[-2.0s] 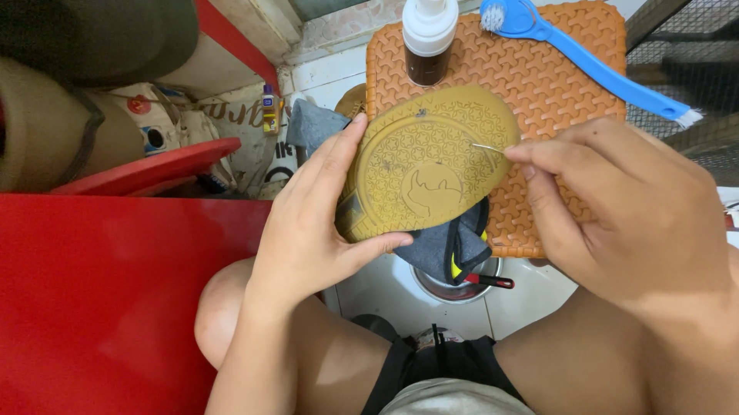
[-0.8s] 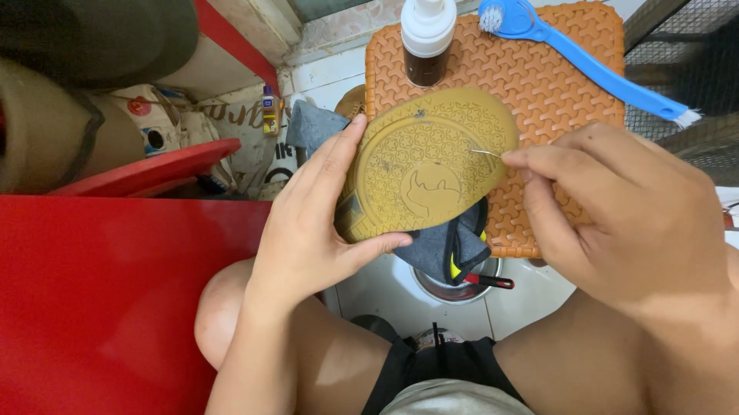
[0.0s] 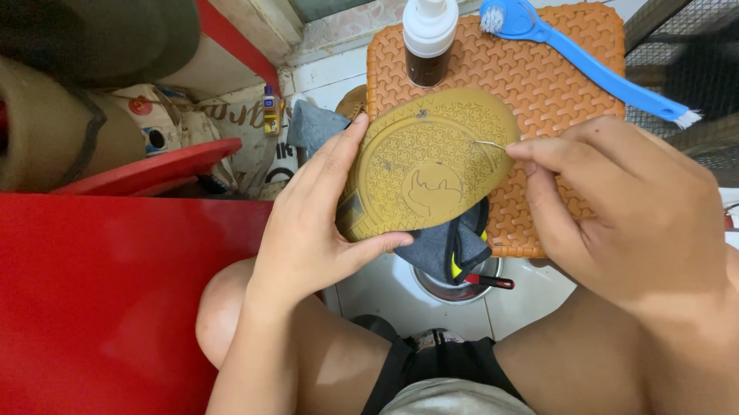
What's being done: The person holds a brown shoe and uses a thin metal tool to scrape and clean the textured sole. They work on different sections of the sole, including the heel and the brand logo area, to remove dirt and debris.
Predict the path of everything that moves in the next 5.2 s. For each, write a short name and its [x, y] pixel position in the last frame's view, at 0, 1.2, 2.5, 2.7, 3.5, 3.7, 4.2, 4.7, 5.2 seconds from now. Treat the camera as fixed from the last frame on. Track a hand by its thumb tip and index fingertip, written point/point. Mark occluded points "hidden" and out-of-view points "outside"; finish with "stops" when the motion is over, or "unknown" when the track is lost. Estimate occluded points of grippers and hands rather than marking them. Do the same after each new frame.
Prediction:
brown shoe with tan rubber sole: [420, 168] [422, 169] [424, 171] [420, 162] [356, 139] [359, 137] [356, 157] [376, 217] [407, 297]
thin metal pick: [501, 148] [501, 158] [501, 157] [504, 165] [491, 129] [478, 109] [387, 80] [444, 148] [533, 248]
left hand: [414, 242]/[362, 121] [414, 242]/[362, 121] [415, 245]/[365, 122] [413, 236]/[361, 113] [381, 190]/[294, 80] [384, 193]/[293, 88] [379, 215]/[278, 133] [371, 256]/[273, 210] [430, 380]/[316, 251]
right hand: [546, 154]/[516, 149] [548, 159]/[514, 160] [550, 160]/[516, 158] [551, 167]/[520, 168] [500, 126]/[474, 124] [479, 114]/[443, 99] [430, 93]/[402, 75] [489, 171]/[455, 152] [462, 281]/[474, 181]

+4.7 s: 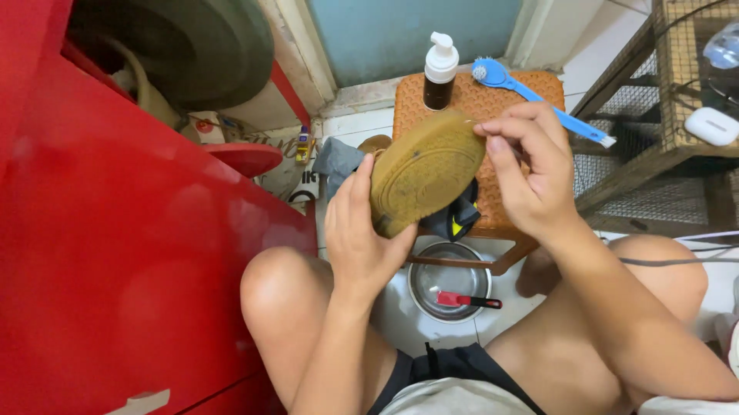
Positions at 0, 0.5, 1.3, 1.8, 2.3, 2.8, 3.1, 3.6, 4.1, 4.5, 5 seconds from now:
brown shoe with tan rubber sole: [423, 175] [447, 212] [443, 267] [454, 311] [451, 261] [452, 256] stops
thin metal pick: [475, 123] [525, 167] [523, 185] [479, 255] [466, 221] [462, 219] [462, 219] [464, 217] [464, 219] [462, 224] [466, 226]
left hand: [408, 215]/[365, 154] [455, 281]/[385, 188] [410, 263]/[445, 224] [386, 256]/[436, 237] [413, 194]/[454, 199] [407, 201]/[450, 202] [401, 203]/[442, 199] stops
right hand: [499, 136]/[480, 126] [485, 189]/[492, 137] [509, 191]/[514, 159] [510, 257]/[469, 251] [485, 225]/[475, 222] [479, 220]/[469, 214] [483, 223]/[469, 216] [487, 218]/[476, 214] [486, 221]/[475, 216] [484, 226]/[471, 221] [487, 227]/[475, 221]

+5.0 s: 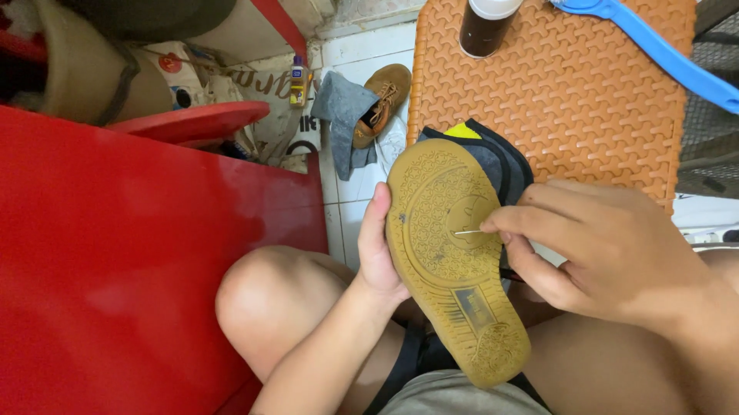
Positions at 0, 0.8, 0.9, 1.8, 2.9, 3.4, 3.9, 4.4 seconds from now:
thin metal pick: [477, 232] [478, 231] [478, 232] [467, 211] [454, 230] stops
left hand: [382, 187]/[441, 175] [375, 187]/[437, 174] [376, 186]/[439, 174] [405, 203]/[463, 191] [403, 200]/[464, 190] stops
right hand: [509, 234]/[491, 224] [513, 237]/[494, 229] [511, 237]/[494, 228] [515, 219]/[486, 205] [490, 231]/[467, 222] [489, 234]/[465, 224] stops

